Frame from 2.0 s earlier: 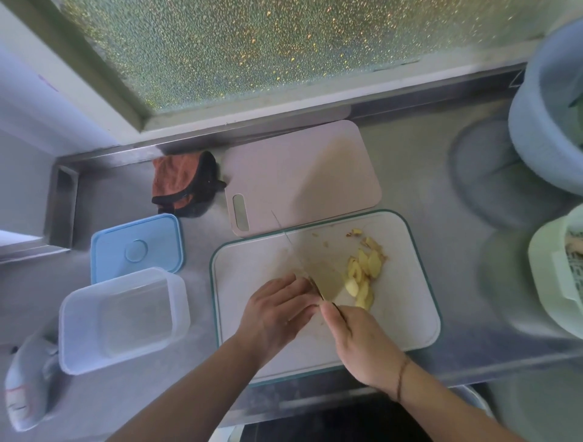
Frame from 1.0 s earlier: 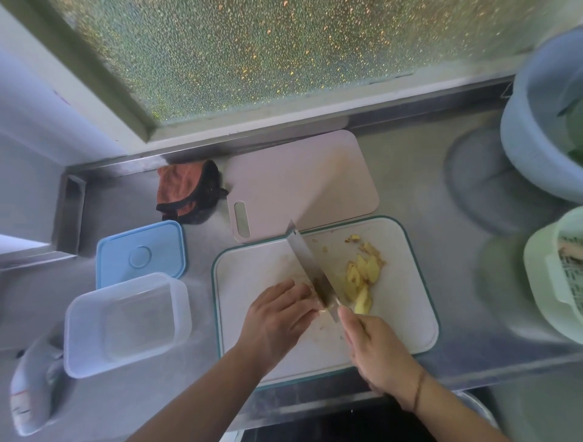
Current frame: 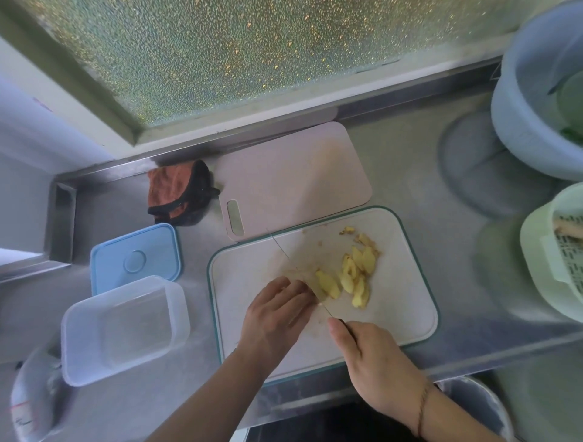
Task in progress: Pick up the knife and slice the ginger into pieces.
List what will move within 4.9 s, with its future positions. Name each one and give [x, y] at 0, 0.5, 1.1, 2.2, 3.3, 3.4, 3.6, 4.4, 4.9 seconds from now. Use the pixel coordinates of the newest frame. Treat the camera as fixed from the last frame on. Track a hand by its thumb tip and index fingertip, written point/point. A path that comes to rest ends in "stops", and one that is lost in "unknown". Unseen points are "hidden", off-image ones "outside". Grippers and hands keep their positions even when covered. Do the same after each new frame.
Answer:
steel kitchen knife with black handle: [311, 289] [323, 284] [310, 289] [298, 271] [302, 274] [312, 289] [296, 268] [304, 279] [328, 270]
right hand: [332, 321]/[352, 356] [351, 317]/[363, 357] [337, 324]/[354, 356] [318, 303]/[336, 337] [324, 311]/[347, 343] [331, 323]/[351, 357] [316, 296]/[335, 330] [319, 308]/[335, 344] [346, 288]/[363, 331]

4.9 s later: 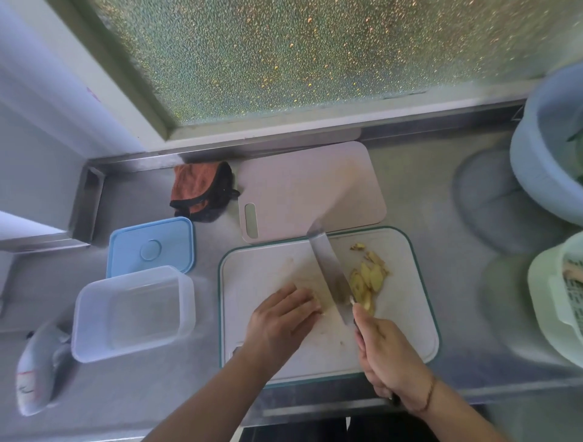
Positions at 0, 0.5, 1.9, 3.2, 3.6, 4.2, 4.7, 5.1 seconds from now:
steel kitchen knife with black handle: [337, 283] [315, 293] [308, 277] [314, 287] [317, 292] [313, 292] [315, 301] [316, 298]
right hand: [353, 302]/[365, 346] [334, 327]/[351, 366] [325, 309]/[340, 345] [329, 320]/[343, 357] [334, 324]/[351, 366] [335, 330]/[350, 366] [334, 335]/[347, 371] [336, 330]/[348, 368]

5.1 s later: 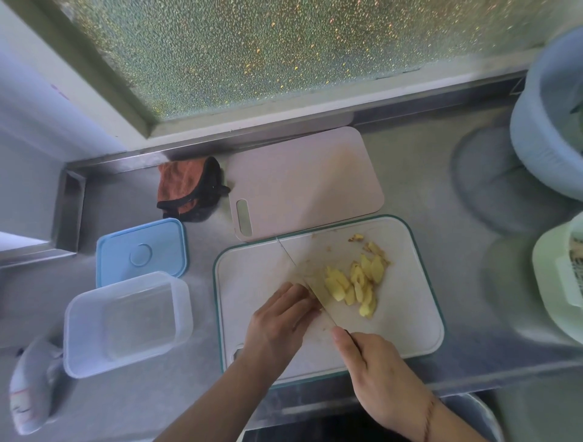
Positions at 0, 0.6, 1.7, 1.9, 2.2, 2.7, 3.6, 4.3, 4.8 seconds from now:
steel kitchen knife with black handle: [316, 297] [305, 280] [303, 275] [316, 298] [312, 291] [320, 289] [368, 259] [388, 258] [409, 257]
left hand: [315, 304]/[317, 299] [317, 304]/[317, 298] [314, 301]/[313, 299] [315, 303]/[317, 298] [314, 303]/[316, 298] [314, 305]/[314, 303] [337, 301]/[325, 280] [288, 272]/[302, 266] [298, 275]/[309, 273]
right hand: [339, 330]/[354, 367] [323, 314]/[339, 351] [318, 305]/[336, 339] [334, 335]/[353, 369] [325, 323]/[342, 360] [343, 320]/[356, 366] [396, 296]/[408, 340] [414, 295]/[425, 340] [432, 297]/[440, 345]

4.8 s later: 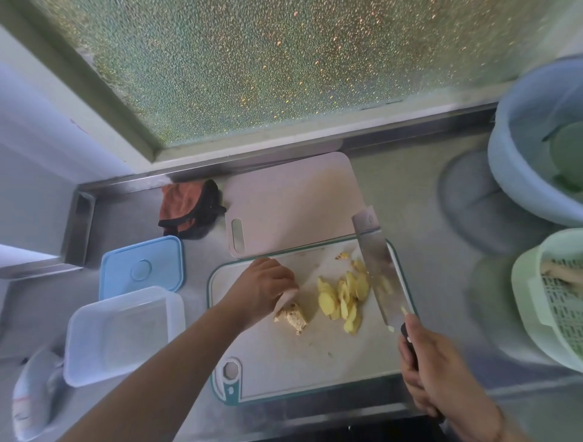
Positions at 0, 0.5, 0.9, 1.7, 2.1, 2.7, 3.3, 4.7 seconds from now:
steel kitchen knife with black handle: [384, 275] [396, 280] [402, 280] [302, 312] [299, 318] [297, 319] [298, 317] [283, 292]
left hand: [288, 291]/[297, 290] [294, 279]/[296, 279] [348, 250]/[344, 252] [302, 319]/[300, 314] [301, 320]/[301, 314] [301, 319]/[301, 312] [302, 318]/[302, 316] [299, 317]/[300, 321]
right hand: [404, 314]/[412, 361] [416, 325]/[424, 374] [420, 327]/[427, 376] [323, 343]/[347, 376] [325, 354]/[344, 386] [328, 359]/[342, 389] [326, 353]/[335, 386] [301, 322]/[319, 359]

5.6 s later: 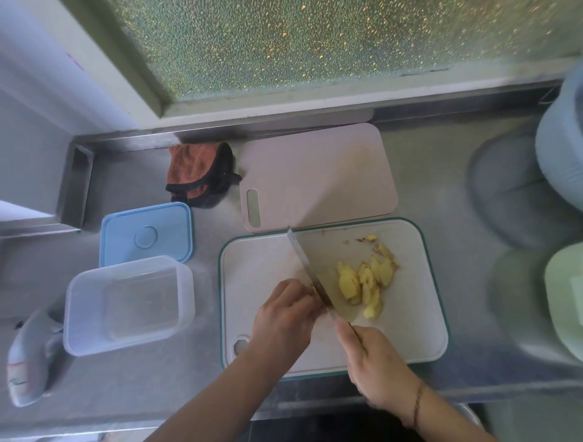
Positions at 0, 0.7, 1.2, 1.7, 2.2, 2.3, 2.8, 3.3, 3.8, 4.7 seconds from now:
steel kitchen knife with black handle: [316, 283] [342, 264] [367, 260] [410, 258] [327, 294] [321, 292] [324, 298] [324, 299] [319, 288] [322, 273]
knob of ginger: hidden [308, 309] [317, 305] [326, 301] [315, 303] [314, 305] [321, 308] [322, 307] [323, 305] [320, 303]
left hand: [320, 302]/[317, 303] [323, 305]/[318, 303] [327, 271]/[331, 276] [353, 234]/[356, 232] [310, 310]/[305, 300] [315, 309]/[314, 301] [315, 300]/[318, 298] [311, 302]/[319, 299] [307, 304]/[319, 299] [307, 306]/[319, 306]
right hand: [337, 321]/[353, 358] [364, 303]/[375, 343] [393, 302]/[395, 344] [433, 303]/[436, 352] [352, 328]/[376, 361] [349, 332]/[372, 364] [356, 339]/[373, 375] [354, 340]/[366, 375] [349, 330]/[361, 365] [345, 311]/[370, 349]

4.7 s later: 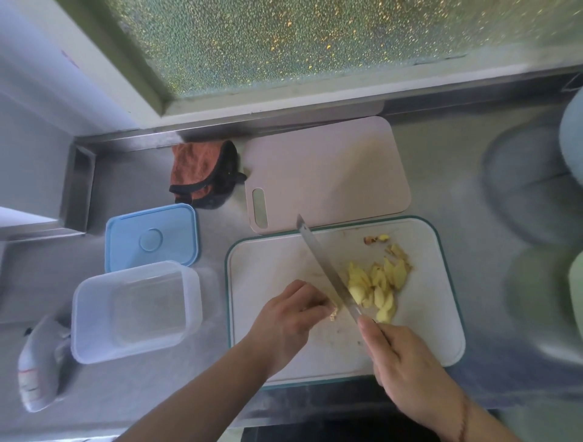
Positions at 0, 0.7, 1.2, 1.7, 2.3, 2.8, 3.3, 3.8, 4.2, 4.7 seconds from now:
steel kitchen knife with black handle: [334, 278] [326, 295] [330, 290] [326, 290] [322, 292] [317, 277] [324, 292] [314, 269] [319, 270] [322, 284]
right hand: [360, 321]/[386, 358] [356, 339]/[375, 377] [352, 330]/[367, 370] [357, 332]/[378, 376] [348, 336]/[364, 375] [339, 314]/[353, 354] [344, 328]/[362, 366] [332, 304]/[347, 341] [336, 307]/[352, 346] [346, 330]/[363, 369]

